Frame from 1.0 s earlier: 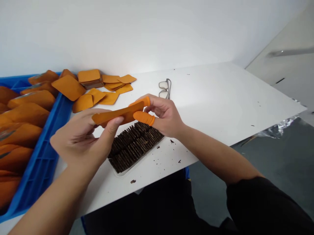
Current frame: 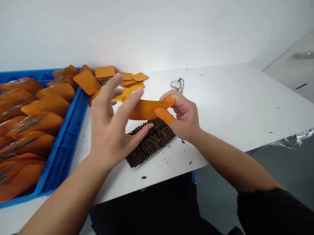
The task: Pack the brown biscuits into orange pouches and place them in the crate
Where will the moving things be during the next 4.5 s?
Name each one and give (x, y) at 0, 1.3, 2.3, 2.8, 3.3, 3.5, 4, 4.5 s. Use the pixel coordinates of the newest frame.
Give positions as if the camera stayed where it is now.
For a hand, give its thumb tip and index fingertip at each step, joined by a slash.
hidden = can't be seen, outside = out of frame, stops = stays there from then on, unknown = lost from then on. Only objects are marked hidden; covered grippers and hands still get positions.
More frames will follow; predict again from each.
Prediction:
orange foil-lined pouch: (146, 110) (139, 108) (148, 109) (153, 104) (144, 100) (145, 112) (142, 112) (147, 117)
left hand: (151, 124)/(142, 89) (150, 127)/(128, 87) (136, 118)/(148, 103) (147, 125)/(133, 94) (129, 112)/(138, 105) (135, 116)/(143, 109) (137, 120)/(139, 103) (153, 127)/(145, 96)
right hand: (152, 115)/(163, 115) (148, 119)/(160, 121) (154, 115)/(153, 100) (157, 112)/(158, 113) (158, 112)/(160, 83) (158, 114)/(145, 107) (156, 118)/(158, 119) (148, 128)/(161, 131)

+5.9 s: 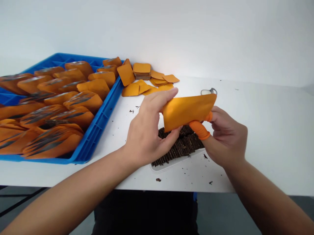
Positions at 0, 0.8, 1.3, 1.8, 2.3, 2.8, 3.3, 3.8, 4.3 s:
orange foil-lined pouch: (187, 111) (182, 115) (185, 127) (185, 123) (184, 133) (185, 131) (193, 149) (187, 148) (175, 134)
left hand: (180, 126)/(180, 89) (172, 120)/(174, 85) (183, 130)/(191, 92) (193, 139)/(196, 92) (215, 166)/(168, 99) (218, 179)/(189, 120) (204, 161)/(210, 129) (193, 154)/(198, 132) (175, 145)/(184, 115)
right hand: (189, 125)/(192, 127) (193, 122)/(209, 93) (189, 136)/(192, 134) (186, 128)/(190, 131) (185, 141)/(191, 144) (183, 140)/(189, 144) (184, 141)/(199, 150) (175, 149)/(200, 155) (190, 154)/(198, 125)

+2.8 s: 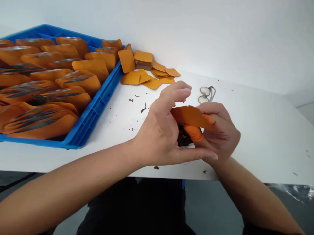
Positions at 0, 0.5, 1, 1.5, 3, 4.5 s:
orange foil-lined pouch: (192, 117) (197, 136) (192, 135) (181, 120) (186, 116) (184, 109)
left hand: (221, 162)/(205, 100) (207, 147)/(216, 117) (197, 140)/(207, 117) (180, 131)/(193, 101) (175, 123)/(196, 95) (194, 128)/(197, 96)
right hand: (187, 127)/(193, 131) (188, 128)/(201, 138) (179, 135)/(202, 142) (194, 141)/(209, 109) (193, 132)/(178, 129) (191, 148)/(182, 128)

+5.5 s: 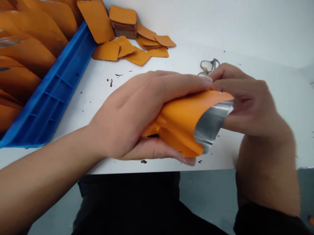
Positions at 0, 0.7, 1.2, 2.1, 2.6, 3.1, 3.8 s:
right hand: (194, 121)/(193, 109) (186, 130)/(179, 112) unknown

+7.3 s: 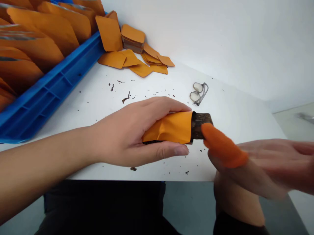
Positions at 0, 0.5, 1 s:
orange foil-lined pouch: (171, 128) (167, 116) (144, 57)
brown biscuit: hidden (189, 111) (153, 44)
left hand: (181, 163)/(193, 119) (182, 140)/(186, 104) (161, 128)/(176, 54)

